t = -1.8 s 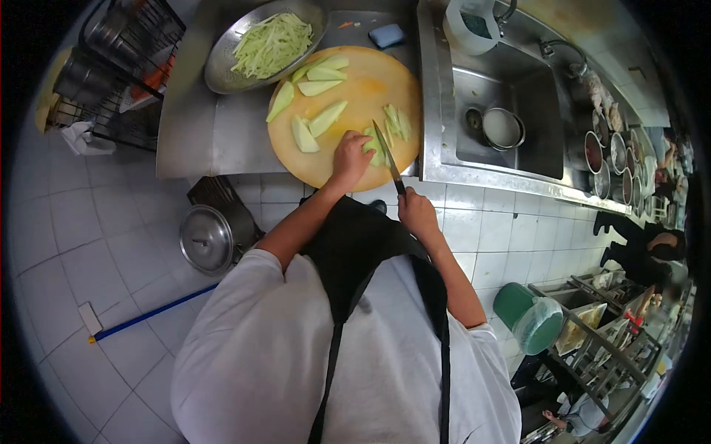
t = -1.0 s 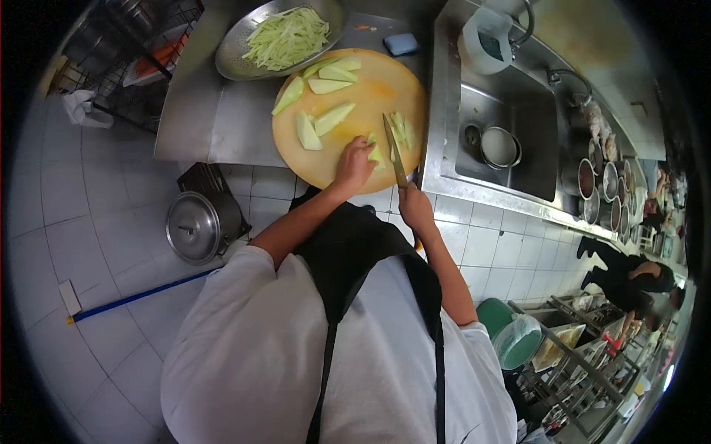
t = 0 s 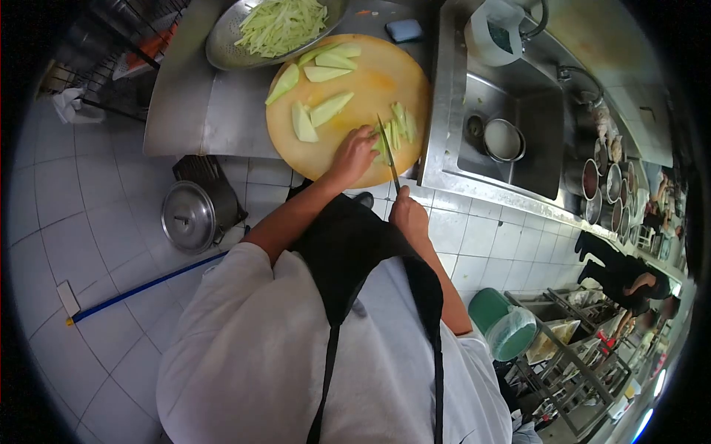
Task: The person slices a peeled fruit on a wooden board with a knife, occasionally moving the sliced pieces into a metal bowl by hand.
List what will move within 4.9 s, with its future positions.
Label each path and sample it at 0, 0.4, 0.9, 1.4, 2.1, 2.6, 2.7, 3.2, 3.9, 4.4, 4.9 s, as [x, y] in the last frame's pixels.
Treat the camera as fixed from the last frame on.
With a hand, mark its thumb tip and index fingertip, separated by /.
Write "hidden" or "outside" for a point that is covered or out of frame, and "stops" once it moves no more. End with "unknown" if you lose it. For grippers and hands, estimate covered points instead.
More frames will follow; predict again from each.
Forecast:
left hand: [375, 153]/[377, 136] [375, 153]/[375, 136] [374, 152]/[375, 138] [374, 153]/[374, 140] [371, 153]/[374, 142] [371, 152]/[373, 144] [370, 152]/[370, 144] stops
right hand: [400, 204]/[403, 199] [398, 195]/[401, 191] [397, 186]/[400, 183] [400, 198]/[403, 192] [399, 197]/[403, 197] [396, 190]/[399, 186] [398, 191]/[401, 187] [395, 202]/[399, 199] [394, 199]/[398, 196] [396, 196]/[400, 194] [388, 194]/[393, 192]

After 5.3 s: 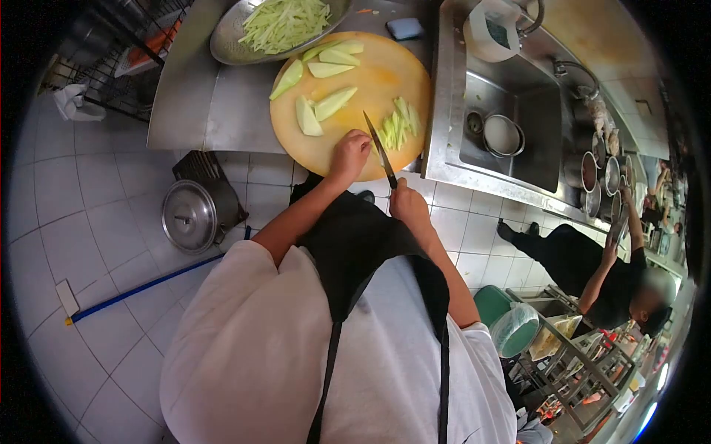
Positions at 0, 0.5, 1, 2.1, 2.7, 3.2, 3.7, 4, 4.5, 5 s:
kitchen knife with orange handle: [386, 161] [381, 160] [408, 146] [340, 46] [430, 165] [411, 173] [407, 165] [400, 163] [387, 97] [396, 130]
pale green fruit slices cut into strips: [387, 137] [388, 136] [392, 131] [294, 21] hidden hidden hidden hidden hidden hidden
bunch of thin pale green fruit strips: [407, 115] [407, 115] [407, 115] [407, 115] [407, 115] [398, 122] [410, 115] [406, 112] [376, 30] [253, 5]
left hand: [368, 145]/[368, 140] [370, 148]/[370, 143] [374, 133]/[377, 127] [288, 44]/[319, 23] [389, 140]/[376, 127] [399, 126]/[381, 114] [412, 121]/[397, 105] [403, 116]/[394, 108] [382, 44]/[370, 31] [262, 1]/[262, 0]
right hand: [395, 192]/[400, 192] [390, 190]/[394, 186] [412, 175]/[418, 178] [360, 59]/[360, 48] [425, 189]/[431, 189] [409, 205]/[413, 202] [409, 184]/[403, 186] [401, 183]/[396, 187] [386, 138]/[390, 145] [389, 155]/[395, 163]

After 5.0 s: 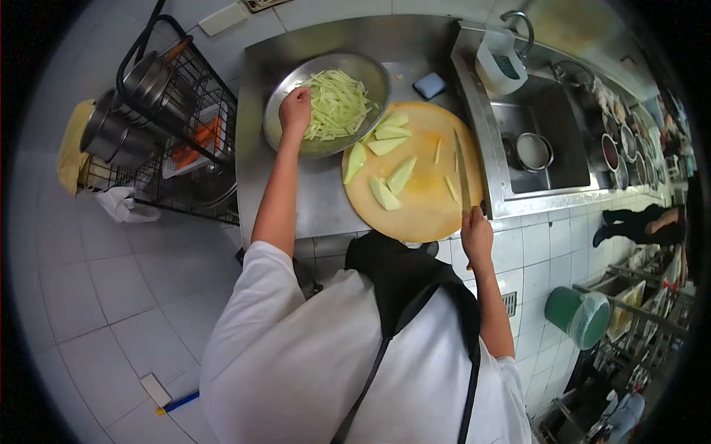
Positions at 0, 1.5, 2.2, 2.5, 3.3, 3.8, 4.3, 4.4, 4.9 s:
kitchen knife with orange handle: [464, 189] [454, 201] [468, 215] [455, 227] [433, 185] [472, 216] [459, 221] [459, 221] [465, 244]
left hand: [311, 91]/[308, 90] [451, 172]/[447, 152] [418, 167]/[417, 165] [453, 188]/[451, 181] [338, 103]/[337, 106] [453, 194]/[449, 188] stops
right hand: [465, 211]/[471, 216] [460, 229]/[456, 230] [469, 234]/[465, 236] [459, 249]/[454, 252] [445, 218]/[442, 221] [466, 240]/[470, 244] [458, 253]/[465, 252] [458, 253]/[464, 251] [468, 279]/[472, 277]

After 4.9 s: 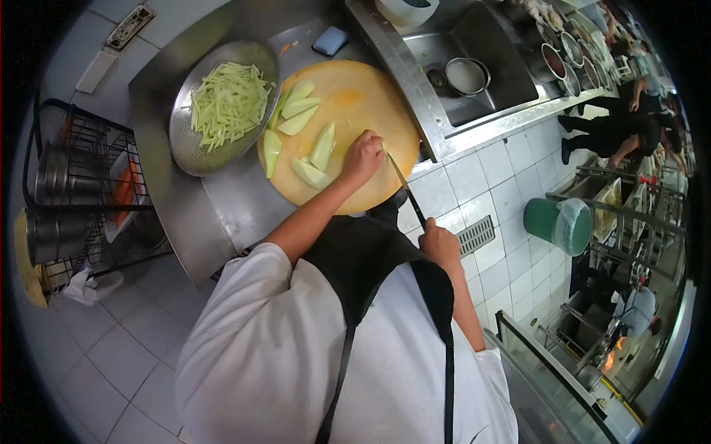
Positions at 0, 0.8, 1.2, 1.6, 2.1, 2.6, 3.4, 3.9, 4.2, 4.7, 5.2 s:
kitchen knife with orange handle: [412, 200] [428, 208] [422, 209] [419, 204] [415, 196] [410, 195] [404, 185] [404, 177] [402, 174] stops
peeled pale green fruit wedge: [323, 147] [323, 147] [323, 147] [323, 147] [328, 142] [344, 133] [386, 144] stops
left hand: [381, 150]/[382, 142] [382, 147]/[384, 141] [383, 148]/[384, 144] [256, 91]/[252, 79] [329, 155]/[320, 144] [346, 135]/[348, 135] [385, 134]/[379, 122] stops
right hand: [427, 236]/[431, 232] [434, 237]/[433, 235] [424, 239]/[422, 236] [423, 233]/[423, 230] [414, 223]/[416, 223] [410, 225]/[415, 224] [409, 214]/[415, 214] [408, 209]/[415, 208] [405, 208]/[412, 205] [400, 200]/[407, 198] [399, 205]/[407, 204]

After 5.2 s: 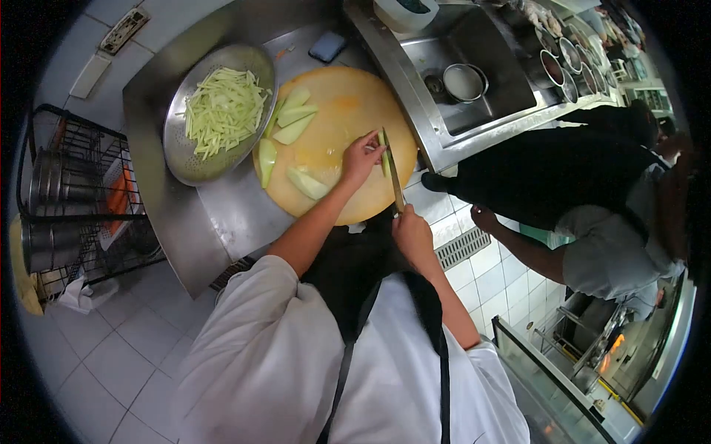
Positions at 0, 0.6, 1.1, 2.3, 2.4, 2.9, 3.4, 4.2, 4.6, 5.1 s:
kitchen knife with orange handle: [396, 183] [389, 169] [397, 159] [389, 158] [389, 157] [390, 160] [389, 164] [399, 162] [425, 174] [399, 179]
peeled pale green fruit wedge: [384, 153] [381, 156] [384, 155] [384, 158] [384, 159] [385, 161] [384, 157] [378, 154] [378, 155] [359, 144]
left hand: [384, 147]/[378, 131] [382, 150]/[376, 131] [380, 146]/[379, 134] [381, 146]/[379, 136] [381, 146]/[378, 136] [384, 154]/[378, 148] [379, 155]/[377, 150] [370, 154]/[371, 137] [369, 143]/[378, 139] [348, 148]/[353, 139]
right hand: [397, 216]/[405, 215] [391, 197]/[396, 196] [401, 188]/[407, 184] [393, 188]/[399, 184] [392, 189]/[398, 184] [394, 187]/[400, 186] [391, 196]/[397, 193] [401, 191]/[408, 194] [420, 203]/[426, 207] [400, 209]/[406, 211]

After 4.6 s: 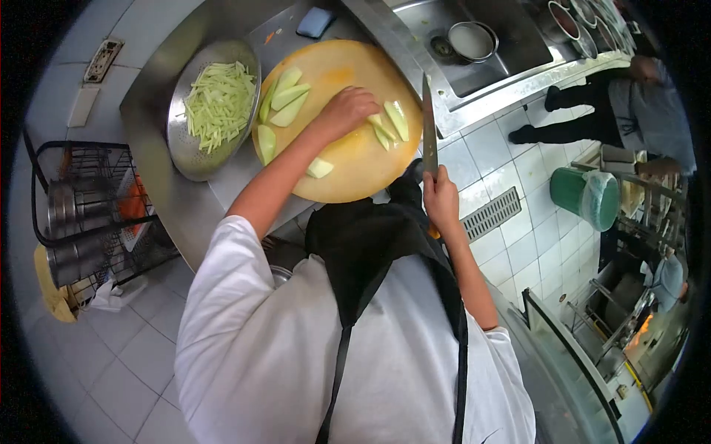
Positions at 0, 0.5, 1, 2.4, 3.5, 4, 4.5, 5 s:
kitchen knife with orange handle: [430, 142] [402, 150] [395, 155] [379, 156] [384, 140] [408, 157] [400, 161] [402, 153]
peeled pale green fruit wedge: [379, 125] [360, 117] [368, 134] [370, 142] [365, 136] [376, 134] [379, 133] [378, 129]
left hand: [365, 115]/[374, 110] [345, 122]/[350, 113] [369, 133]/[366, 131] [366, 131]/[366, 129] [358, 137]/[353, 125] [373, 138]/[363, 123] [379, 141]/[373, 124] [378, 141]/[373, 124]
right hand: [426, 174]/[434, 178] [406, 181]/[414, 183] [403, 184]/[408, 184] [386, 190]/[390, 188] [389, 171]/[397, 171] [412, 190]/[420, 191] [412, 194]/[417, 195] [414, 181]/[419, 180]

